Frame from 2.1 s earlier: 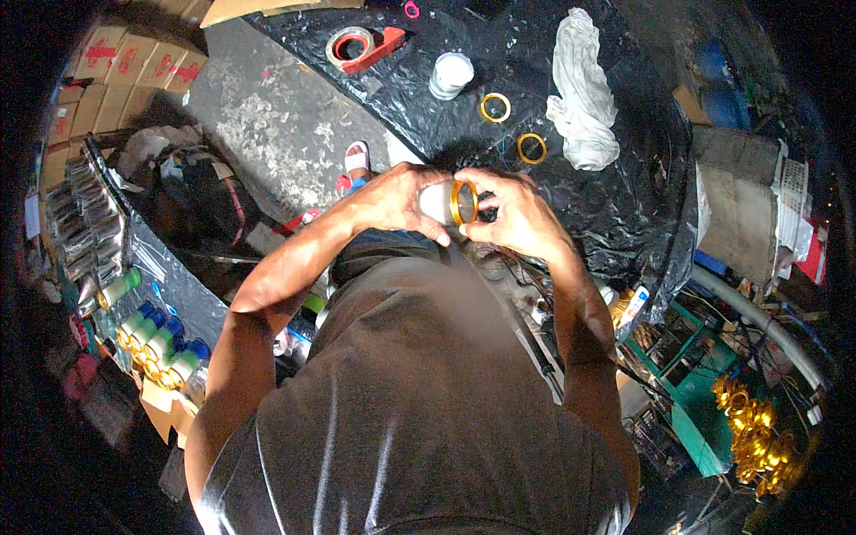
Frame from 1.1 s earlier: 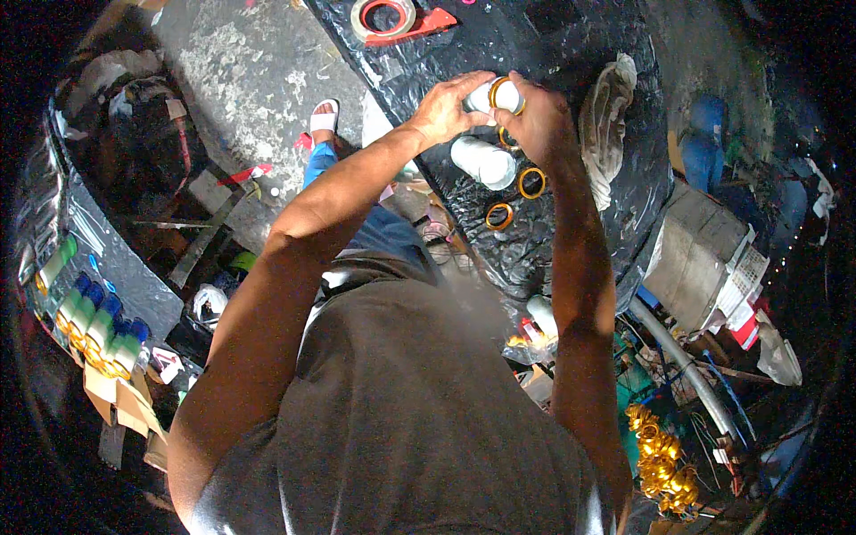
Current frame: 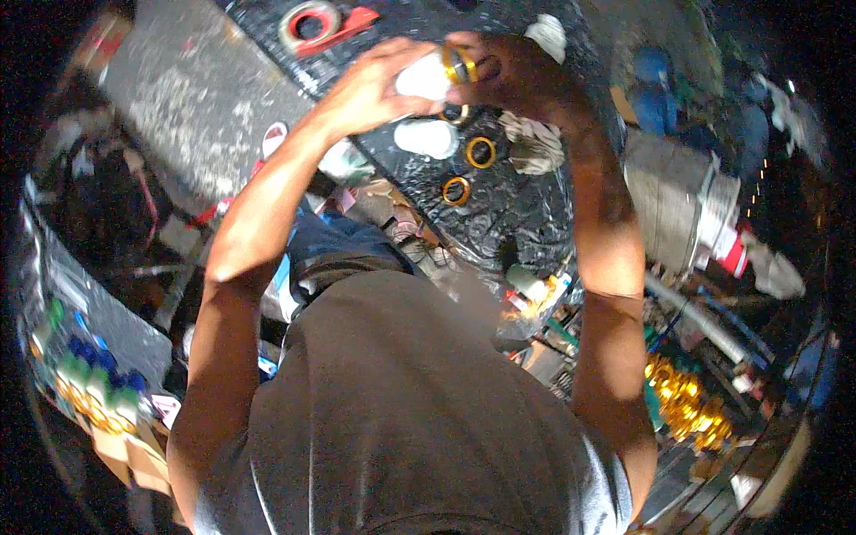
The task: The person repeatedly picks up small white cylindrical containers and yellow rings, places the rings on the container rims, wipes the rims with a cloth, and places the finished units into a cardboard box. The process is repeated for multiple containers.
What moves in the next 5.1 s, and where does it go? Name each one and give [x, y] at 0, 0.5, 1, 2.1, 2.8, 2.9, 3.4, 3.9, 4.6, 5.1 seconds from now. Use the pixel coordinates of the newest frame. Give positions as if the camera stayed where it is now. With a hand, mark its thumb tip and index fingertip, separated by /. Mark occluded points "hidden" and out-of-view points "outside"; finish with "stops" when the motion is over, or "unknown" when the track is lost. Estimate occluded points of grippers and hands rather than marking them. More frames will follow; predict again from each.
white candle in glass jar: [428, 76] [406, 262] [413, 300] [414, 307] [406, 305] [417, 304] [428, 299] [412, 300] [429, 298] [427, 294]
gold ring: [459, 64] [434, 240] [446, 272] [435, 291] [434, 292] [444, 297] [459, 298] [439, 290] [477, 269] [472, 266]
left hand: [433, 109]/[437, 51] [399, 294]/[407, 225] [428, 324]/[407, 250] [430, 340]/[407, 259] [430, 335]/[390, 264] [433, 334]/[393, 265] [442, 334]/[402, 270] [410, 322]/[408, 260] [426, 330]/[422, 256] [435, 324]/[410, 250]
right hand: [451, 99]/[445, 52] [426, 277]/[418, 203] [445, 311]/[433, 236] [447, 308]/[442, 252] [442, 315]/[430, 257] [441, 337]/[438, 258] [450, 338]/[448, 262] [429, 330]/[435, 255] [470, 308]/[475, 240] [469, 300]/[468, 231]

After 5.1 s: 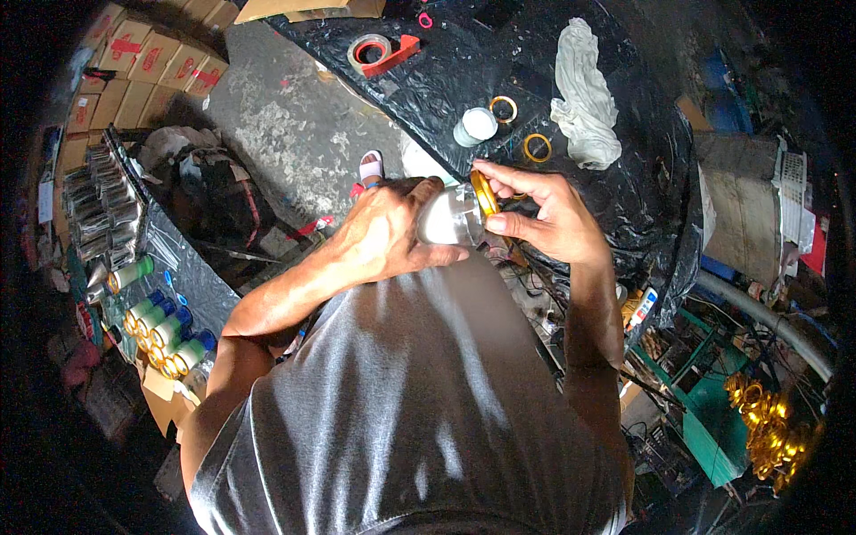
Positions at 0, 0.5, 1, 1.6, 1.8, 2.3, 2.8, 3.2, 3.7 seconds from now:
white candle in glass jar: [443, 218] [443, 209] [413, 195] [409, 205] [407, 215] [375, 216] [323, 235] [314, 228] [343, 216]
gold ring: [484, 194] [473, 201] [429, 142] [425, 145] [417, 158] [372, 152] [303, 162] [287, 186] [330, 161]
left hand: [456, 256]/[435, 189] [455, 247]/[450, 166] [419, 187]/[415, 120] [370, 107]/[444, 140] [359, 133]/[437, 152] [331, 149]/[386, 131] [265, 184]/[313, 160] [237, 194]/[295, 165] [276, 172]/[336, 144]
right hand: [485, 228]/[477, 163] [471, 234]/[465, 170] [421, 198]/[444, 142] [427, 209]/[438, 154] [425, 208]/[428, 159] [390, 207]/[372, 153] [323, 223]/[282, 126] [584, 125]/[595, 119] [604, 138]/[614, 149]

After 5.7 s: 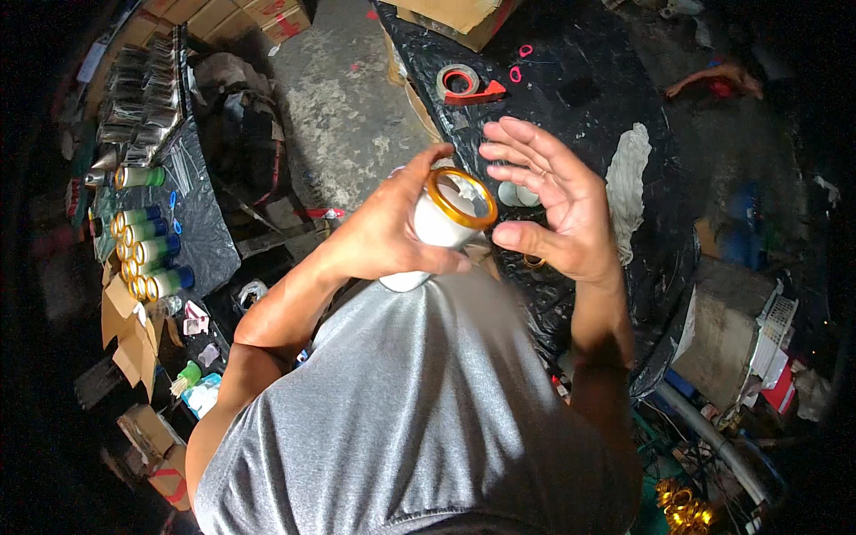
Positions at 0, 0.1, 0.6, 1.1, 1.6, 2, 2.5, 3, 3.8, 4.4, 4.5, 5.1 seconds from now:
white candle in glass jar: [433, 230] [455, 215] [457, 206] [448, 164] [505, 126] stops
gold ring: [461, 197] [478, 198] [500, 180] [594, 190] [553, 262] [552, 212] [542, 121] [532, 138] [520, 160] [548, 206] [545, 197] [535, 184]
left hand: [461, 255]/[448, 151] [463, 249]/[449, 124] [446, 241]/[441, 121] [461, 210]/[423, 88] [515, 156]/[490, 90] [534, 247]/[546, 115] [440, 373]/[549, 280] [444, 359]/[504, 234] [442, 346]/[480, 315] [480, 232]/[475, 193] [501, 220]/[494, 177] [525, 202]/[518, 171]
right hand: [479, 239]/[496, 123] [485, 241]/[487, 128] [498, 221]/[497, 128] [580, 211]/[602, 172] [545, 269]/[568, 238] [535, 207]/[542, 191] [548, 130]/[564, 89] [488, 126]/[497, 88] [523, 177]/[541, 132] [533, 215]/[562, 184] [529, 208]/[558, 176] [530, 200]/[545, 161]

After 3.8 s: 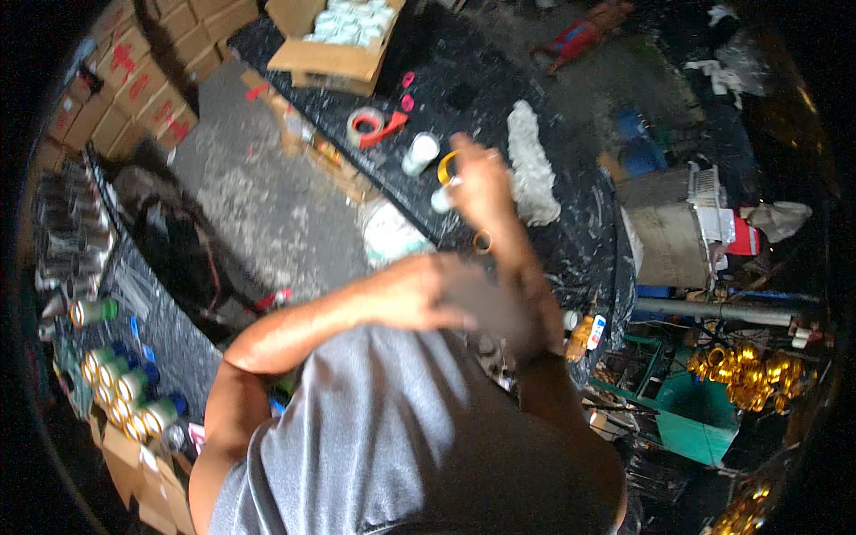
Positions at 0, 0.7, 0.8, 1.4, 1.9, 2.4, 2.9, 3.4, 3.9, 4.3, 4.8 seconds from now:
white candle in glass jar: [444, 198] [444, 198] [444, 198] [452, 195] [453, 194] [457, 191] [503, 197] [533, 219] [421, 76] outside outside
gold ring: [451, 169] [479, 201] [473, 195] [460, 189] [459, 189] [459, 192] [476, 178] [474, 240] [380, 87] outside hidden
left hand: [469, 326]/[483, 290] [433, 248]/[414, 217] [445, 230]/[424, 198] [458, 207]/[440, 185] [457, 208]/[440, 182] [466, 214]/[444, 175] [501, 204]/[473, 165] [485, 197]/[477, 171] [311, 101]/[334, 83] [305, 161]/[293, 165] [281, 222]/[265, 220]
right hand: [457, 181]/[459, 140] [470, 213]/[482, 179] [464, 209]/[476, 174] [461, 203]/[461, 166] [462, 203]/[462, 167] [479, 207]/[489, 186] [505, 242]/[510, 198] [535, 229]/[536, 170] [452, 90]/[448, 61] outside outside

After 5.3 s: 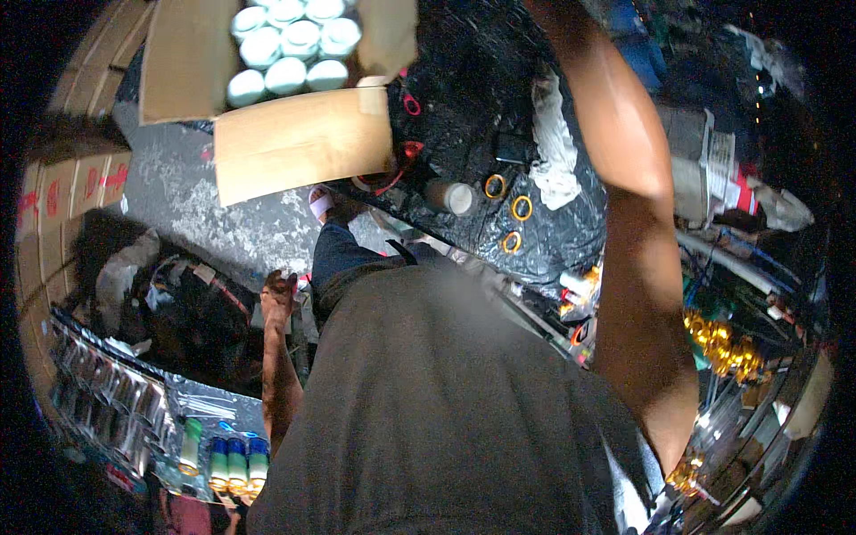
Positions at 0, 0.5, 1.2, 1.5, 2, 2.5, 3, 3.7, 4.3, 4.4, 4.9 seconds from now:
white candle in glass jar: hidden [586, 296] [572, 291] [558, 295] [484, 319] [498, 318] [520, 329] [515, 331] [503, 280] [495, 259] [490, 241]
gold ring: [511, 242] [511, 242] [511, 242] [511, 242] [501, 240] [519, 285] [531, 320] [522, 325] [532, 289] [533, 263] [462, 187]
left hand: [287, 278]/[279, 273] [303, 278]/[289, 272] [417, 303]/[402, 283] [514, 315]/[526, 290] [472, 325]/[460, 295] [483, 331]/[477, 293] [497, 339]/[504, 303] [503, 338]/[501, 305] [497, 285]/[495, 256] [494, 269]/[484, 238] [461, 237]/[441, 213]
right hand: outside [558, 289]/[554, 289] [570, 284]/[590, 297] [551, 300]/[575, 282] [498, 261]/[515, 231] [518, 299]/[523, 270] [531, 339]/[526, 303] [523, 344]/[520, 308] [526, 302]/[536, 276] [526, 280]/[533, 252] [463, 209]/[464, 173]

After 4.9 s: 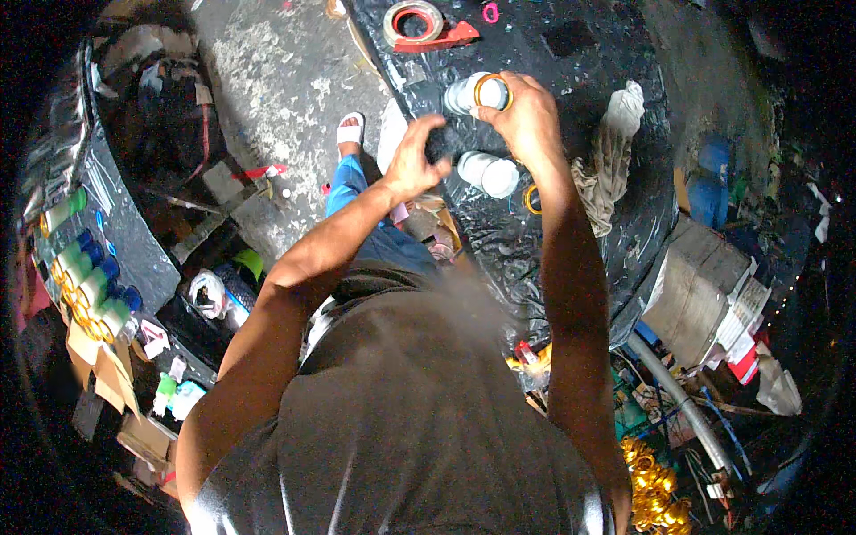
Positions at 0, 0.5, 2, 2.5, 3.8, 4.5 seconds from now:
white candle in glass jar: [473, 94] [475, 96] [494, 289] [479, 286] [410, 325] [416, 316]
gold ring: [492, 92] [488, 94] [525, 259] [511, 253] [419, 240] [421, 232]
left hand: [457, 165]/[450, 118] [481, 118]/[471, 76] [469, 329]/[495, 233] [488, 326]/[481, 233] [314, 185]/[425, 201] [336, 211]/[429, 187]
right hand: [479, 113]/[504, 75] [479, 108]/[494, 75] [510, 292]/[524, 214] [503, 281]/[515, 223] [442, 340]/[457, 281] [439, 324]/[457, 261]

